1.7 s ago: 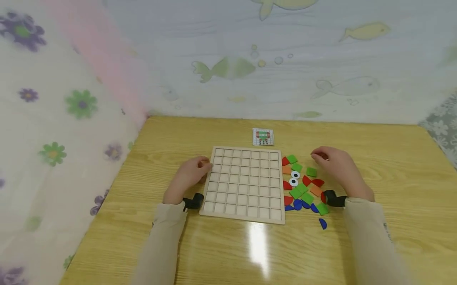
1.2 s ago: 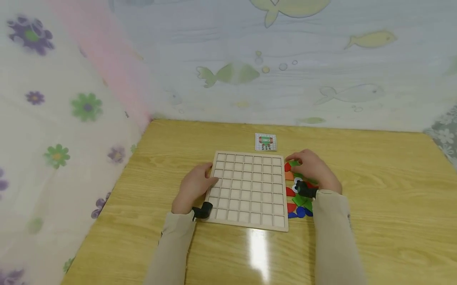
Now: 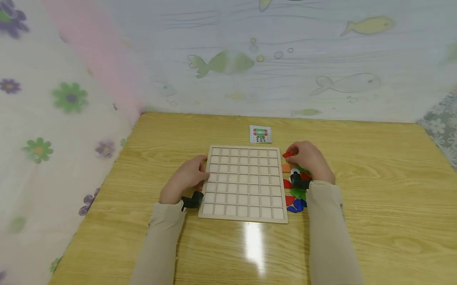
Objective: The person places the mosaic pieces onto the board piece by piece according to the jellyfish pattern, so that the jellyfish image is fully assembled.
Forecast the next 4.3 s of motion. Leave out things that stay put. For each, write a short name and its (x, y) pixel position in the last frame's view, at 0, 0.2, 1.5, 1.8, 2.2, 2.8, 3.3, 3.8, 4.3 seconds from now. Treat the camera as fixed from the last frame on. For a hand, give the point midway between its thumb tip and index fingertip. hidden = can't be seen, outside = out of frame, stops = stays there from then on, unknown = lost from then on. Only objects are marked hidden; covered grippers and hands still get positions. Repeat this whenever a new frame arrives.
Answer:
red quarter-circle tile: (288, 154) (289, 153) (241, 165) (236, 164) (233, 162) (236, 164) (232, 159) (228, 160) (228, 161)
right hand: (284, 156) (285, 155) (230, 157) (226, 155) (228, 154) (231, 160) (227, 157) stops

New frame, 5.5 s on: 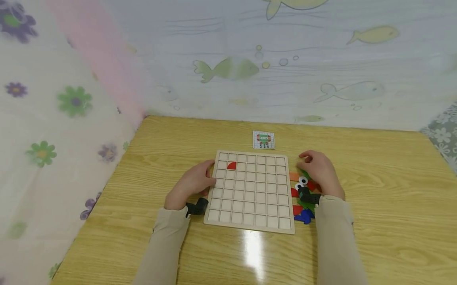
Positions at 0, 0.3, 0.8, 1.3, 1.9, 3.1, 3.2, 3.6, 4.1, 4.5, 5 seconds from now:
green square tile: (303, 167) (303, 167) (302, 166) (300, 164) (264, 162) (241, 167) stops
right hand: (295, 160) (299, 164) (299, 166) (297, 163) (261, 159) (241, 164) (242, 165) (254, 167) (285, 164) (303, 168) (315, 177)

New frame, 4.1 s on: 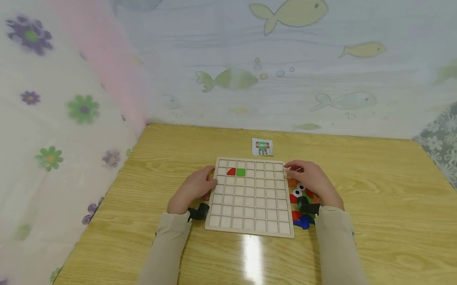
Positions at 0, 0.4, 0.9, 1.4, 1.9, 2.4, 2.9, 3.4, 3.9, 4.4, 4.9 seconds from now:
green square tile: (318, 184) (317, 183) (317, 182) (315, 178) (308, 168) (276, 167) (252, 169) (251, 172) stops
right hand: (283, 170) (301, 173) (312, 181) (313, 178) (307, 166) (274, 166) (252, 167) (249, 171) (254, 169) (272, 170) (296, 172)

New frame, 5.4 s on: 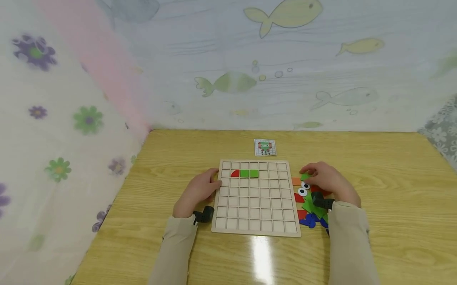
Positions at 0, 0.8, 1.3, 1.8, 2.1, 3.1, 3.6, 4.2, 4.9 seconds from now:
green square tile: (305, 177) (299, 169) (275, 168) (264, 173) stops
red quarter-circle tile: (314, 189) (314, 189) (314, 189) (314, 189) (314, 189) (314, 189) (314, 189) (314, 188) (309, 175)
right hand: (299, 177) (297, 165) (273, 165) (262, 171) (262, 172) (290, 178) (306, 186) (310, 189) (301, 179)

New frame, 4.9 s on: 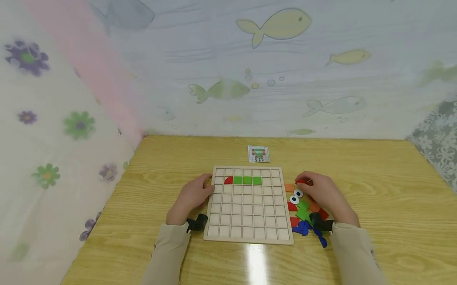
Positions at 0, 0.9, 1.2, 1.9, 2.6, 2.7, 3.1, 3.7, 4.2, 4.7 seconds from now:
red quarter-circle tile: (301, 180) (269, 180) (266, 181) stops
orange square tile: (289, 188) (289, 188) (289, 188) (289, 188) (289, 188) (289, 188) (289, 188) (290, 188) (290, 188) (266, 181)
right hand: (294, 185) (266, 177) (263, 177) (264, 178) (279, 181) (282, 183) (293, 187) (290, 188) (289, 187) (261, 179)

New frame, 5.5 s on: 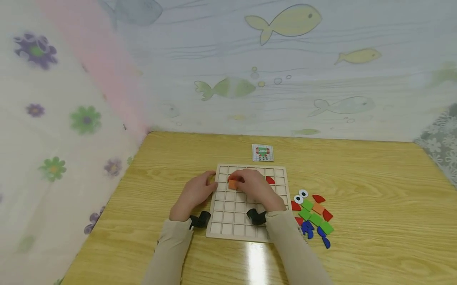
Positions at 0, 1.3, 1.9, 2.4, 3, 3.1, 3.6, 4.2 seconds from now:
round white eye tile: (303, 194) (303, 194) (304, 193) (304, 192) (303, 191) (302, 188) (280, 184) (254, 184)
right hand: (229, 181) (248, 184) (287, 187) (301, 191) (299, 189) (296, 186) (277, 182) (253, 181)

